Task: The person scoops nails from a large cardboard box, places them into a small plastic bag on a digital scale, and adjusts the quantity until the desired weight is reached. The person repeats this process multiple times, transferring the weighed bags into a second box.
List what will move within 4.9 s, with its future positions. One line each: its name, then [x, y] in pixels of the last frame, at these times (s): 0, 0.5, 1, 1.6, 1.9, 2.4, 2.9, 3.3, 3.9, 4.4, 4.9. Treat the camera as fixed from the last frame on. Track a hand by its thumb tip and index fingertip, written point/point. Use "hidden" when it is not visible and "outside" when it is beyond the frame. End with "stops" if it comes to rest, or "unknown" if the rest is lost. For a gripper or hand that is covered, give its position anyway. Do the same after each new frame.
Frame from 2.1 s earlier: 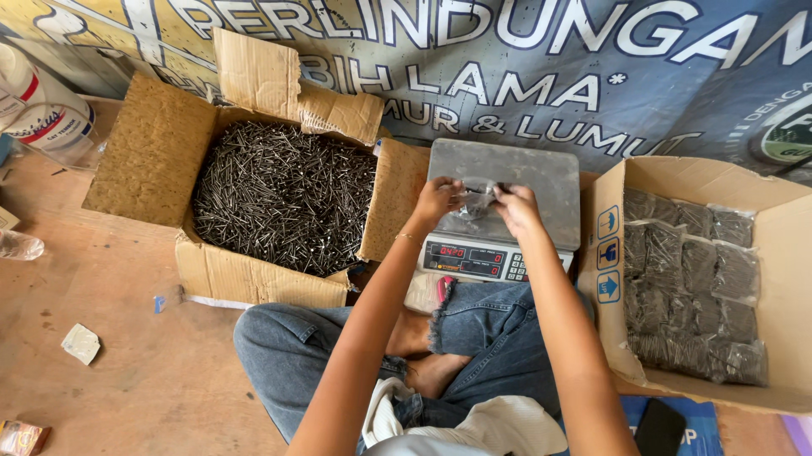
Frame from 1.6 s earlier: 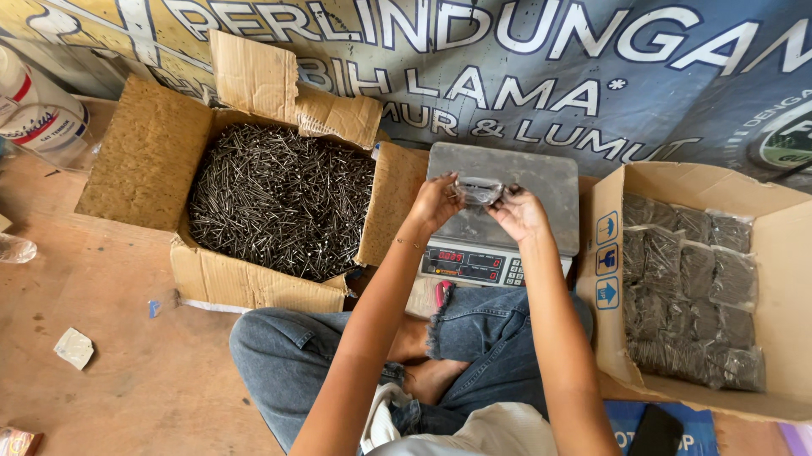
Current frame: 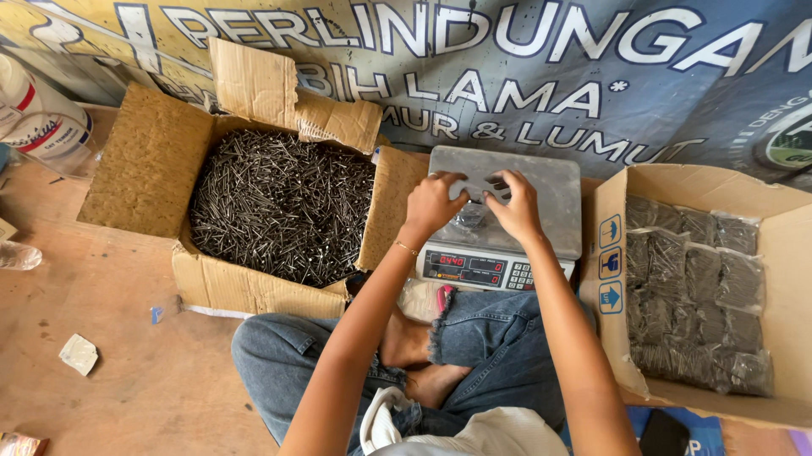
handful of dark metal nails: hidden hidden hidden hidden hidden [303, 243] [312, 217] [311, 216] [418, 188] [484, 189] [473, 193]
left hand: [474, 197]/[474, 184] [420, 205]/[388, 174] [296, 235]/[245, 225] [280, 248]/[241, 226] [278, 252]/[243, 229] [289, 255]/[253, 236] [297, 255]/[262, 240] [299, 256]/[266, 243] [334, 244]/[319, 232] [475, 196]/[474, 190] [467, 199]/[475, 184]
right hand: [481, 197]/[485, 181] [488, 206]/[498, 193] [367, 228]/[363, 214] [262, 243]/[280, 232] [290, 256]/[287, 250] [306, 258]/[298, 250] [307, 236]/[308, 220] [306, 224]/[310, 212] [420, 208]/[417, 195] [483, 212]/[483, 202] [477, 210]/[480, 201]

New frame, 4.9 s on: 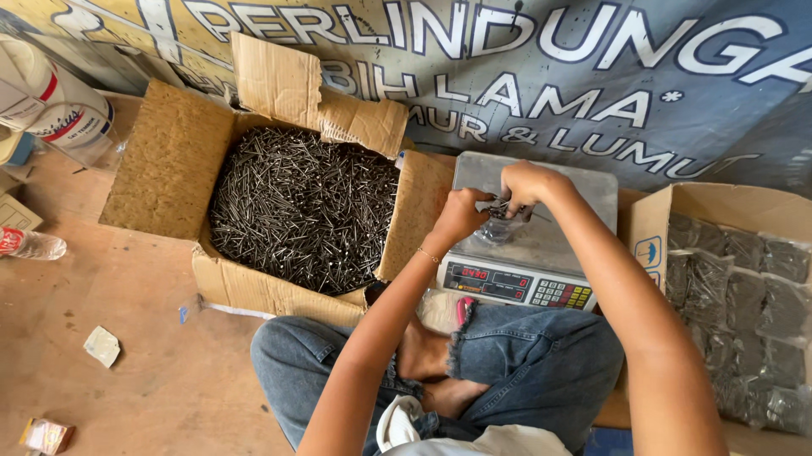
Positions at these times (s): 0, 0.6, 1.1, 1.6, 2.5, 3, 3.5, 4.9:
small clear plastic bag of nails: [499, 224] [499, 226] [499, 226] [500, 202] [498, 210] [505, 222] [493, 235] [504, 229]
handful of dark metal nails: [501, 206] [508, 200] [512, 192] [530, 179] [562, 174] [552, 176] [512, 208] [524, 212]
left hand: [494, 212]/[504, 196] [492, 214]/[503, 198] [484, 207]/[466, 163] [516, 201]/[508, 151] [517, 177]/[507, 175] [529, 220]/[534, 205] [509, 239]/[503, 210] [500, 220]/[506, 211]
right hand: [504, 226]/[508, 215] [508, 219]/[500, 208] [516, 209]/[503, 198] [521, 200]/[519, 180] [542, 184]/[545, 164] [527, 188]/[536, 153] [495, 225]/[498, 196] [519, 222]/[517, 213]

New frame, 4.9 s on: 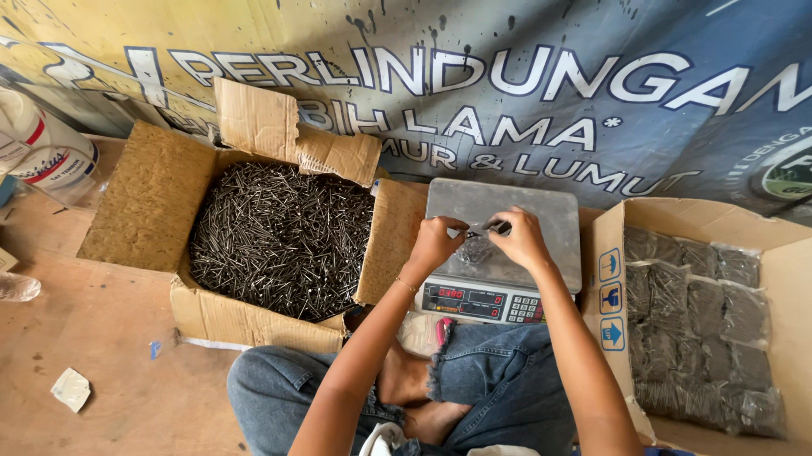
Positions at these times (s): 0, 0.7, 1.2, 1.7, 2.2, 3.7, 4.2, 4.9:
left hand: [470, 237]/[475, 229] [470, 230]/[481, 223] [474, 233]/[483, 228] [469, 234]/[480, 226] [473, 227]/[481, 219] [483, 228]/[483, 225] [475, 237]/[464, 225] [477, 223]/[474, 214]
right hand: [487, 238]/[485, 229] [496, 251]/[496, 240] [486, 240]/[484, 236] [489, 245]/[484, 238] [487, 237]/[483, 231] [489, 225]/[493, 221] [488, 226]/[495, 220] [484, 219]/[497, 216]

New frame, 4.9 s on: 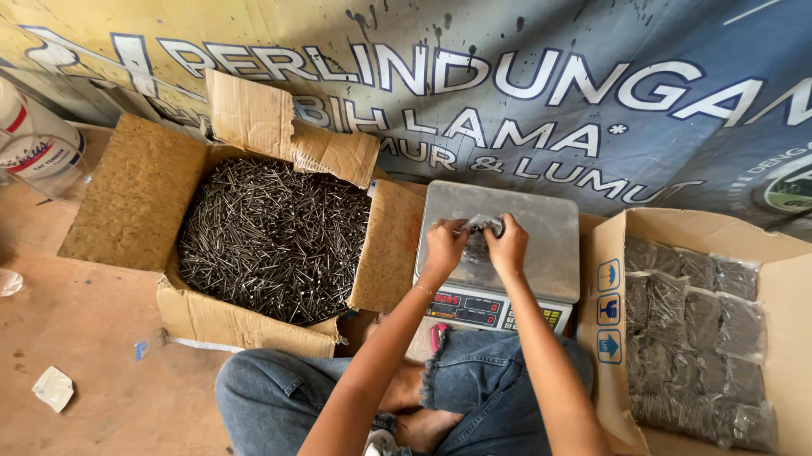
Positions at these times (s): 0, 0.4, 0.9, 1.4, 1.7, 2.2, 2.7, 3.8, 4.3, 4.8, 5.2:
left hand: [475, 230]/[472, 221] [470, 235]/[471, 228] [480, 237]/[461, 218] [474, 222]/[474, 217] [481, 226]/[465, 213] [465, 231]/[463, 208] [469, 237]/[459, 221] [486, 241]/[471, 218] [498, 221]/[481, 215] [482, 224]/[481, 223] [482, 209]/[486, 214]
right hand: [483, 226]/[496, 223] [490, 238]/[498, 227] [483, 236]/[498, 219] [488, 220]/[494, 208] [488, 227]/[500, 210] [483, 244]/[490, 231] [486, 259]/[491, 254] [478, 266]/[485, 263] [466, 240]/[481, 245] [474, 229]/[494, 223] [509, 214]/[506, 214]

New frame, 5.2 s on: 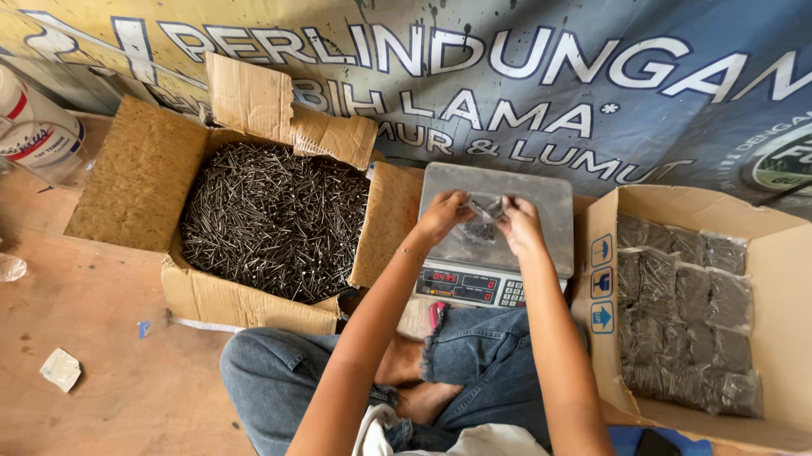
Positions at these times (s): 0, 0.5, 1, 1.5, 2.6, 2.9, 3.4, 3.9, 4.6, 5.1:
small clear plastic bag of nails: [480, 219] [456, 229] [452, 232] [440, 236] [461, 230] [456, 227] [461, 231] [477, 226] [480, 234] [483, 213]
left hand: [476, 191]/[481, 196] [429, 217]/[428, 218] [447, 239]/[428, 241] [429, 239]/[424, 232] [443, 217]/[439, 235] [449, 216]/[442, 225] [445, 229]/[438, 231] [472, 213]/[464, 216] [485, 206]/[481, 208] [472, 181]/[480, 190]
right hand: [503, 197]/[500, 196] [445, 243]/[450, 246] [456, 217]/[472, 224] [443, 239]/[458, 222] [460, 238]/[461, 210] [462, 235]/[458, 214] [456, 254]/[461, 235] [481, 233]/[485, 232] [486, 212]/[497, 212] [493, 204]/[498, 203]

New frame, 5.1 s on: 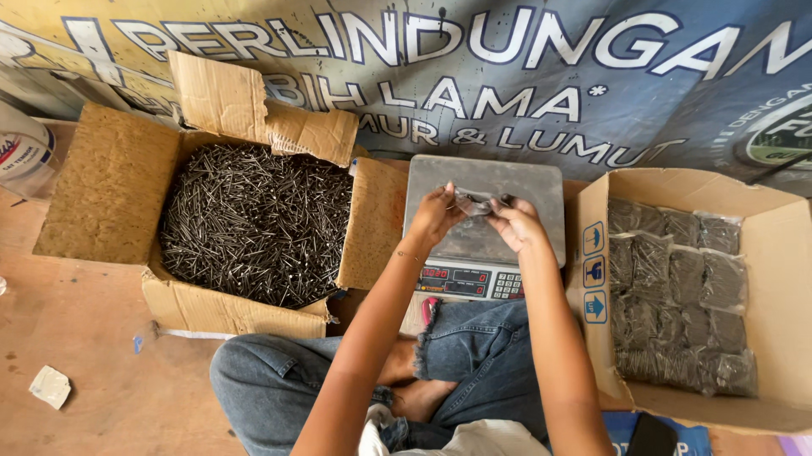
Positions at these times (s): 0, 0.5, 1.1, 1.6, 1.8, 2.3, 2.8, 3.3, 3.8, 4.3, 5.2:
left hand: [460, 172]/[470, 182] [476, 194]/[459, 184] [466, 203]/[471, 190] [466, 193]/[482, 198] [473, 194]/[483, 188] [475, 206]/[480, 194] [473, 195]/[479, 181] [455, 208]/[447, 189] [369, 253]/[325, 228] [250, 284]/[240, 274] [315, 295]/[268, 266]
right hand: [484, 195]/[489, 193] [488, 192]/[489, 188] [496, 200]/[500, 176] [481, 200]/[478, 186] [489, 206]/[481, 190] [481, 207]/[475, 200] [485, 196]/[478, 189] [494, 221]/[493, 203] [489, 224]/[495, 203] [334, 270]/[323, 263] [301, 264]/[297, 263]

